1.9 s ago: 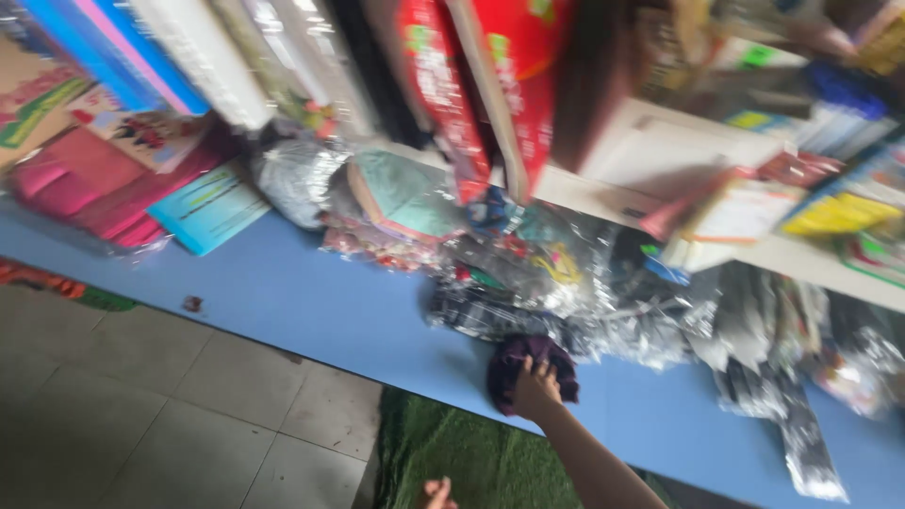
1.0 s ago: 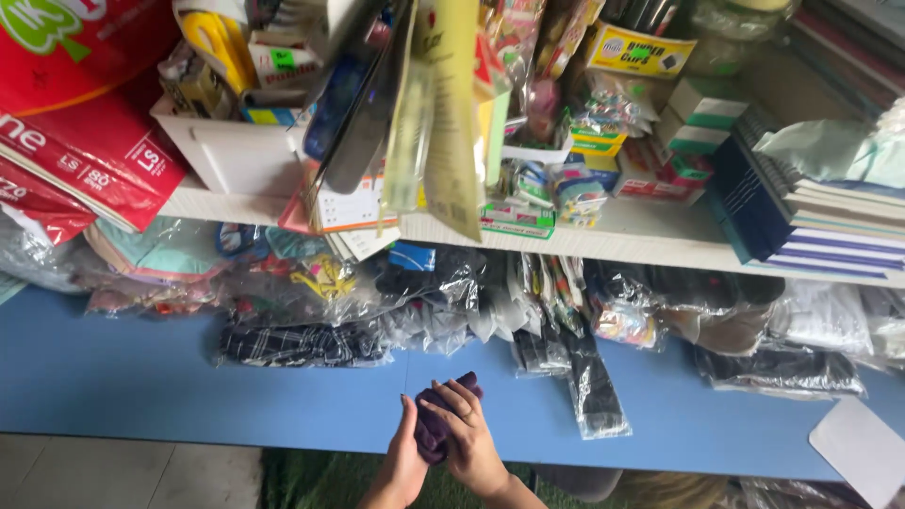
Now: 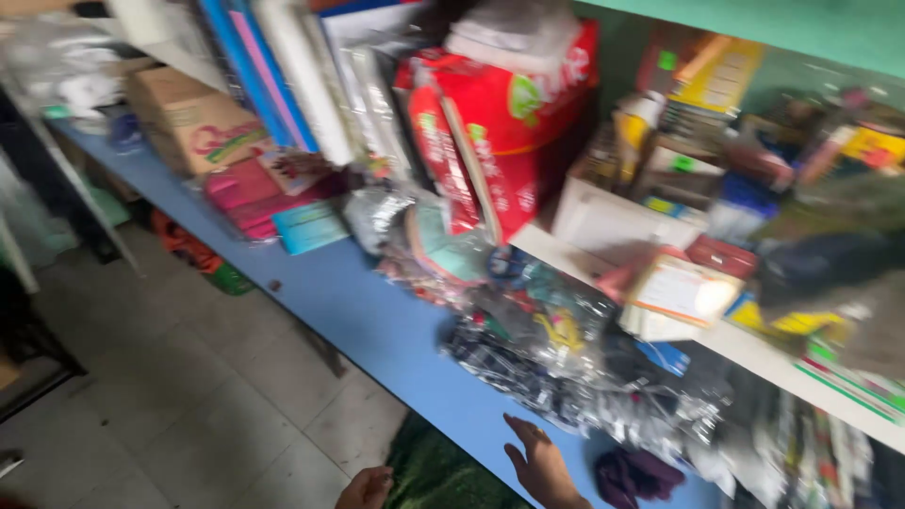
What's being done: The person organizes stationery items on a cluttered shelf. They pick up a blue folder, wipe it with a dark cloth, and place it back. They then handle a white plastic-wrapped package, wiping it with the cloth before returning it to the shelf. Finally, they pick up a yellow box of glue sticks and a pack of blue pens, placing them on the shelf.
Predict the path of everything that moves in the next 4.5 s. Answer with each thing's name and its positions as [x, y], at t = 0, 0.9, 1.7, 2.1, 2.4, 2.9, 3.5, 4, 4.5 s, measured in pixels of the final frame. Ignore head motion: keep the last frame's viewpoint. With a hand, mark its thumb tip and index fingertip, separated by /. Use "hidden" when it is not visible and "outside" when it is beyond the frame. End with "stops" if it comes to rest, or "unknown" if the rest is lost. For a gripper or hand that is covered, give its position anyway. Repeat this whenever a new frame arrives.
red paper reams: [495, 134] [483, 120] [480, 126] [483, 130] [499, 128] [519, 111] [503, 116] [502, 122] [484, 124]
white plastic-wrapped package: [516, 31] [516, 31] [516, 31] [500, 30] [523, 31] [571, 34] [529, 23] [519, 19] [509, 23]
left hand: [391, 475]/[390, 458] [433, 115]/[367, 68] [453, 83]/[374, 50] [468, 81]/[390, 41] [500, 88]/[425, 40] [531, 101]/[470, 43] [487, 86]/[422, 36] [479, 84]/[418, 38] [469, 122]/[380, 69]
right hand: [507, 447]/[508, 414] [519, 197]/[529, 190] [523, 196]/[516, 187] [521, 192]/[507, 186] [525, 189]/[500, 185] [524, 189]/[508, 177] [512, 175]/[520, 170] [511, 176]/[523, 169] [525, 220]/[550, 207]

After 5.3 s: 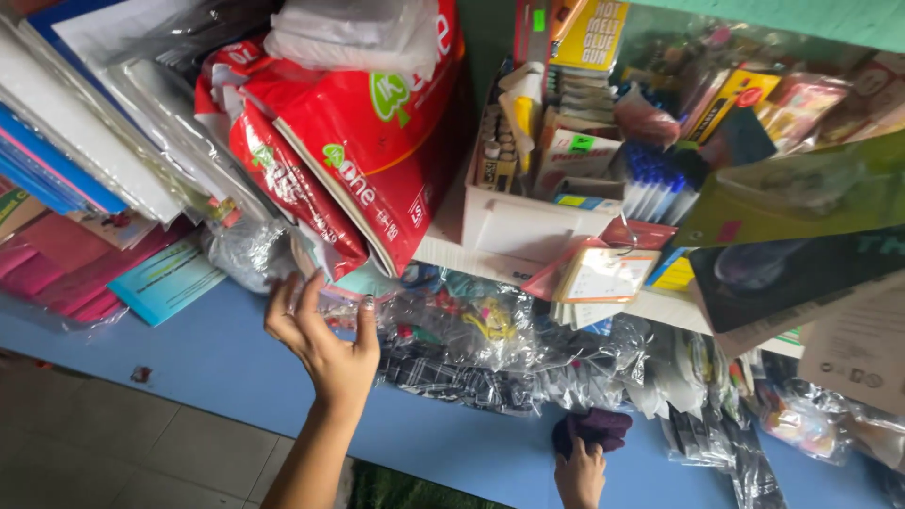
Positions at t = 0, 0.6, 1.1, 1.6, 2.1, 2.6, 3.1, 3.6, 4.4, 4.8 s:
dark purple cloth: [593, 431] [631, 451] [646, 454] stops
white basket of stationery: [540, 205] [540, 205] [540, 205] [538, 203] [525, 204] [514, 203] [527, 197] [511, 202] [510, 216] [511, 227]
left hand: [365, 296]/[311, 275] [403, 306]/[372, 277] [557, 235]/[551, 178] [532, 174]/[527, 180] [516, 183]/[437, 194] [516, 184]/[440, 234] [522, 174]/[454, 233] [488, 192]/[489, 220] [506, 211]/[486, 233] [494, 228]/[489, 233]
right hand: [557, 451]/[576, 427] [657, 439]/[684, 437] [597, 422]/[612, 405] [597, 480]/[601, 463] [576, 439]/[576, 423] [540, 441]/[535, 426] [536, 446]/[531, 437] [547, 439]/[542, 428] [607, 135]/[628, 93] [570, 54]/[628, 2]

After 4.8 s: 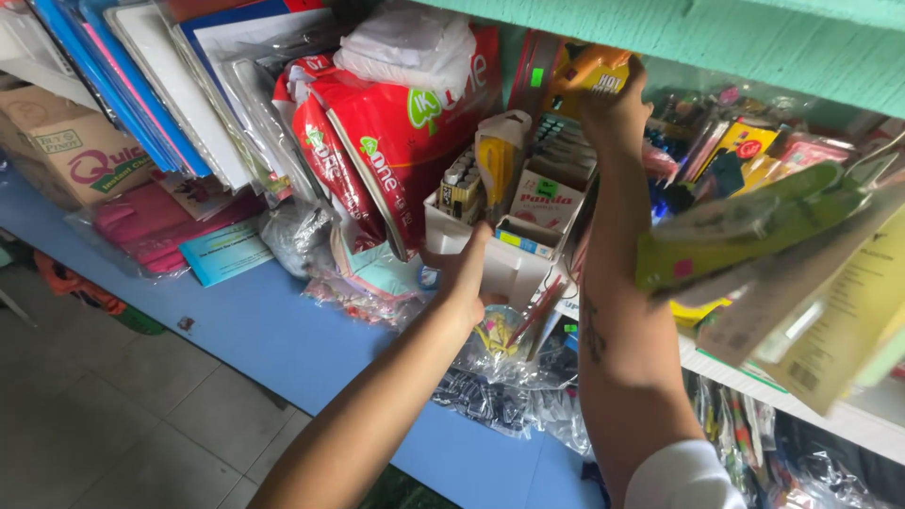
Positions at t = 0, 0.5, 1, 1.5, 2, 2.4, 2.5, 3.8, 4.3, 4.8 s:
dark purple cloth: [616, 490] [616, 490] [616, 490] [616, 490] [616, 490] [616, 490] [616, 490] [616, 490] [625, 473] [576, 492]
white basket of stationery: [506, 233] [492, 249] [488, 250] [454, 291] [321, 464] [312, 441] [316, 435] [353, 374] stops
yellow glue gun pack: [587, 78] [587, 95] [577, 158] [527, 195] [386, 367] [348, 372] [348, 368] [360, 338] stops
left hand: [485, 227]/[488, 238] [476, 244]/[421, 257] [469, 259]/[407, 273] [433, 293]/[381, 290] [301, 476]/[267, 436] [299, 462]/[254, 463] [306, 444]/[261, 454] [264, 457]/[258, 463] unknown
right hand: [580, 95]/[636, 58] [628, 85]/[657, 50] [628, 188]/[655, 153] [543, 260]/[542, 225] [407, 446]/[425, 389] [365, 411]/[376, 383] [363, 404]/[376, 376] [440, 424]/[471, 406] [603, 497]/[634, 476] outside/[548, 508]

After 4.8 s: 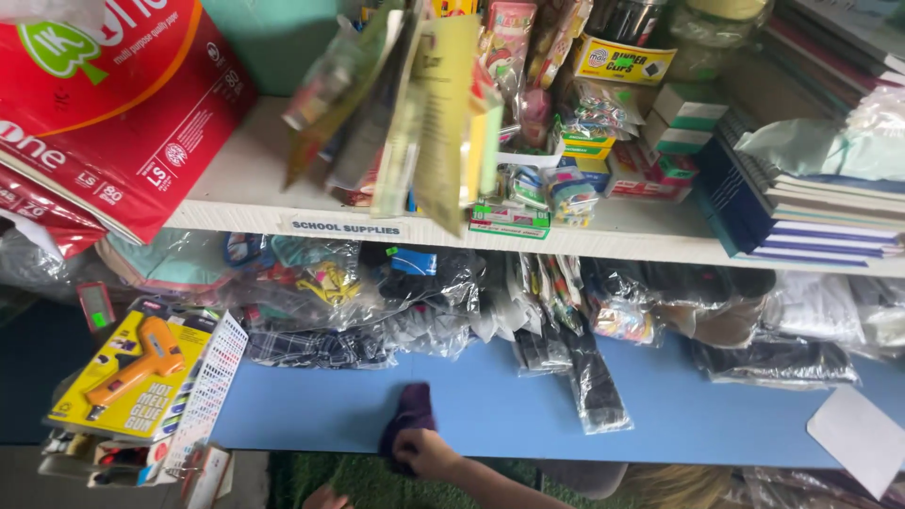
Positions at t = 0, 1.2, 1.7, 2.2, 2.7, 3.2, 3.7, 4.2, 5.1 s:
dark purple cloth: [409, 424] [382, 405] [355, 436] [357, 483] [414, 397] [406, 398] [478, 420] stops
box of blue-capped white pens: [264, 162] [264, 162] [264, 162] [264, 162] [264, 162] [264, 162] [295, 183] [316, 198] [203, 411]
left hand: [330, 479]/[337, 478] [341, 476]/[351, 468] [344, 474]/[351, 470] [342, 457]/[337, 451] [325, 455]/[317, 452] [343, 445]/[337, 438] [343, 213]/[280, 185] [320, 163]/[300, 149] [248, 407]/[219, 399]
right hand: [400, 455]/[397, 450] [391, 448]/[376, 413] [374, 457]/[347, 445] [362, 426]/[342, 418] [415, 384]/[418, 367] [393, 432]/[399, 394] [462, 440]/[472, 407] [463, 446]/[473, 410] [459, 454]/[468, 414]

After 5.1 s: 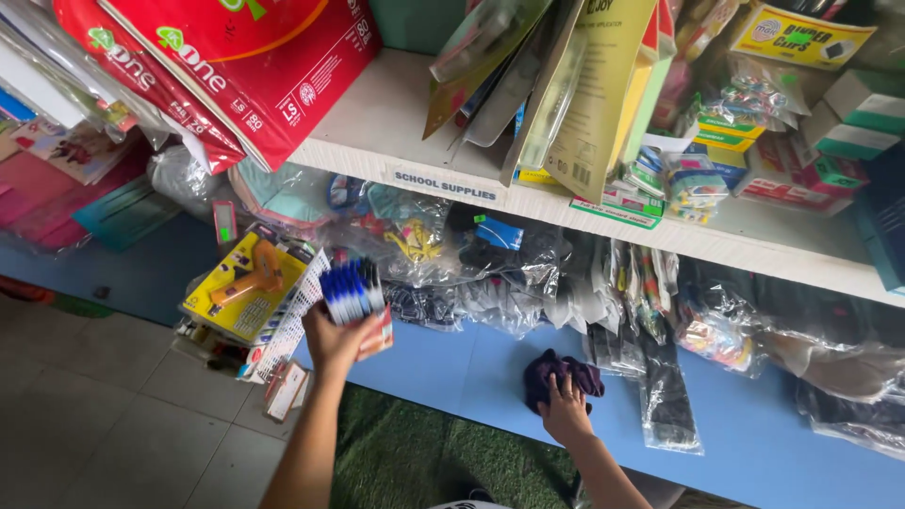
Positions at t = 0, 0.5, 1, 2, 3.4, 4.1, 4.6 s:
box of blue-capped white pens: [356, 304] [343, 321] stops
bunch of carded stationery packs: [552, 92] [552, 92] [534, 53] [486, 135] [387, 348] stops
box of red pens: hidden [473, 27] [473, 27] [473, 27] [473, 27] [472, 56] [465, 80]
left hand: [375, 314]/[353, 302] [392, 353]/[336, 355] [523, 134]/[509, 97] [422, 185]/[405, 158] [425, 304]/[396, 271] [477, 97]/[439, 40] [489, 120]/[435, 82]
right hand: [538, 404]/[553, 372] [540, 402]/[555, 368] [569, 236]/[570, 232] unknown

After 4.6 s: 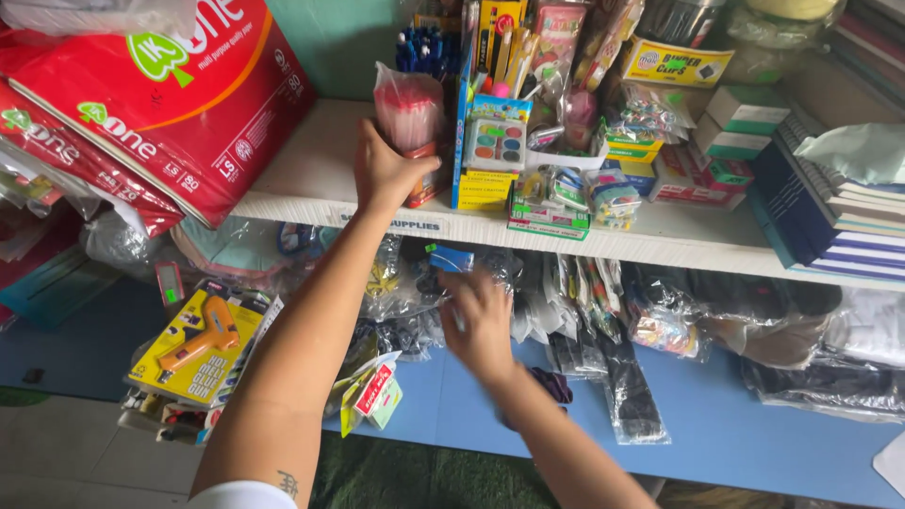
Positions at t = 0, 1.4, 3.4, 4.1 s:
box of red pens: [410, 127] [413, 354] [409, 374] [409, 374]
blue colored pencil box: [462, 120] [391, 178] [408, 171] [408, 171]
box of dark blue pens: [424, 54] [424, 54] [428, 84] [462, 379]
left hand: [435, 161]/[382, 131] [443, 377]/[390, 348] [436, 110]/[419, 84] [475, 410]/[443, 365]
right hand: [446, 307]/[448, 283] [385, 208]/[376, 166] [446, 427]/[456, 391] [473, 414]/[479, 387]

